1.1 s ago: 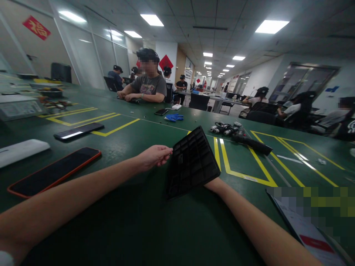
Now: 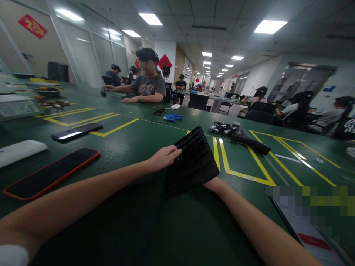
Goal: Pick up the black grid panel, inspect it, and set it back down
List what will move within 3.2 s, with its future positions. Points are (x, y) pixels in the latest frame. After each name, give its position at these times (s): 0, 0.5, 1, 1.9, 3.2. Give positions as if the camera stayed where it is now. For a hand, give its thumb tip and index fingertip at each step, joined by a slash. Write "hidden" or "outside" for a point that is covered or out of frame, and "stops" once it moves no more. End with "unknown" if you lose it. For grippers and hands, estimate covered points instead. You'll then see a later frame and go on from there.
black grid panel: (192, 163) (188, 158) (185, 153) (134, 132) (137, 134)
left hand: (182, 153)/(177, 159) (175, 153)/(174, 153) (174, 155)/(172, 147) (164, 157)/(170, 156) (135, 122)/(130, 127)

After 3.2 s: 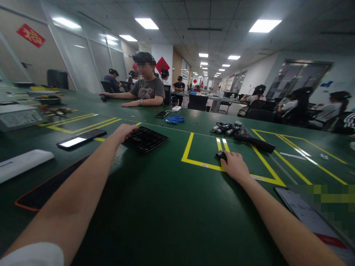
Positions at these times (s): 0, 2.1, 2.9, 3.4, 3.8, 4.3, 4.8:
black grid panel: (144, 139) (198, 167) (198, 168) (198, 167) (185, 150) (146, 138) (144, 138)
small black clamp holder: (224, 156) hidden hidden hidden hidden (227, 156) (232, 158)
left hand: (142, 127)/(137, 133) (185, 160)/(182, 161) (187, 162)/(182, 166) (187, 163)/(184, 159) (177, 151)/(174, 145) (147, 136)/(139, 138) (178, 155)/(183, 152)
right hand: (222, 159)/(224, 153) (195, 174)/(194, 159) (196, 174)/(195, 159) (196, 174)/(193, 160) (202, 168)/(197, 152) (224, 157)/(227, 148) (188, 178)/(185, 167)

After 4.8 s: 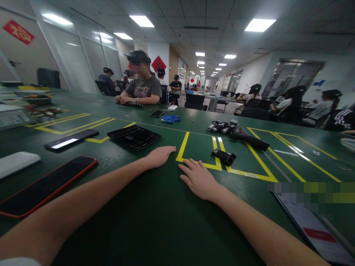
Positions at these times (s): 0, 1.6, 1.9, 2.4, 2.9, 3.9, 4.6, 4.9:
black grid panel: (135, 137) (141, 136) (187, 150) (197, 162) (197, 162) (196, 161) (196, 162) (181, 146)
small black clamp holder: (224, 156) (221, 154) (205, 157) hidden hidden hidden hidden hidden
left hand: (171, 154)/(176, 151) (143, 139)/(135, 139) (179, 150)/(177, 146) (188, 159)/(187, 153) (182, 153)/(176, 156) (185, 157)/(181, 161) (188, 166)/(185, 157) (172, 148)/(168, 141)
right hand: (180, 177)/(177, 167) (218, 156)/(221, 148) (200, 162)/(200, 152) (196, 167)/(194, 155) (195, 169)/(192, 155) (194, 168)/(191, 155) (193, 168)/(190, 157) (202, 160)/(200, 148)

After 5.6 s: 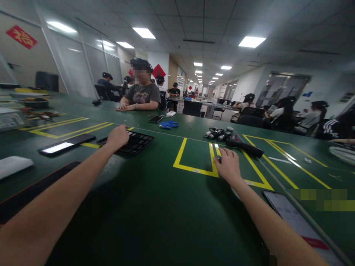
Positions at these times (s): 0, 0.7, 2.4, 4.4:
black grid panel: (129, 143) (127, 144) hidden (191, 172)
left hand: (133, 133)/(134, 134) (181, 185)/(187, 179) unknown
right hand: (214, 158)/(218, 150) (211, 160)/(212, 150) (211, 163)/(213, 158) (189, 178)/(184, 166)

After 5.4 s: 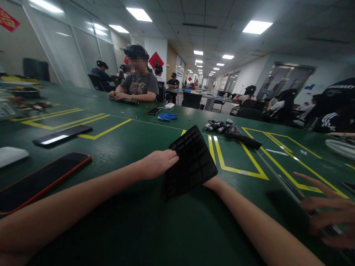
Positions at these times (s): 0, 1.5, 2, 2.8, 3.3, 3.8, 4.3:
black grid panel: (190, 163) (185, 156) (130, 132) (127, 134) stops
left hand: (171, 164)/(177, 164) (174, 156)/(170, 150) (130, 135)/(118, 137) (156, 165)/(165, 161) (152, 156)/(148, 154) (129, 126)/(127, 129) (131, 138)/(121, 139)
right hand: (186, 169)/(184, 158) (190, 162)/(187, 151) (221, 153)/(223, 148) (200, 154)/(200, 146) (219, 154)/(222, 148) (220, 153)/(222, 148) (217, 156)/(220, 150)

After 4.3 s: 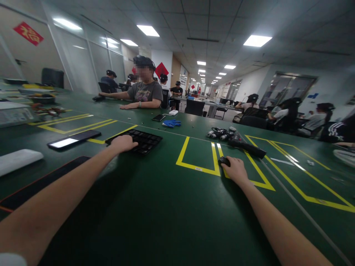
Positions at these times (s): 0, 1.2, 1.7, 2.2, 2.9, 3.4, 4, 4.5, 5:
black grid panel: (139, 141) (197, 171) (198, 171) (198, 171) (199, 171) (196, 171) (154, 142) (149, 143) (149, 143)
left hand: (139, 143)/(131, 144) (174, 158)/(173, 160) (183, 167)/(183, 165) (184, 167)/(182, 168) (180, 161)/(179, 161) (185, 171)/(183, 162) (150, 138)/(145, 138) (163, 168)/(170, 165) (176, 199)/(185, 192)
right hand: (222, 163)/(224, 157) (191, 177)/(184, 165) unknown

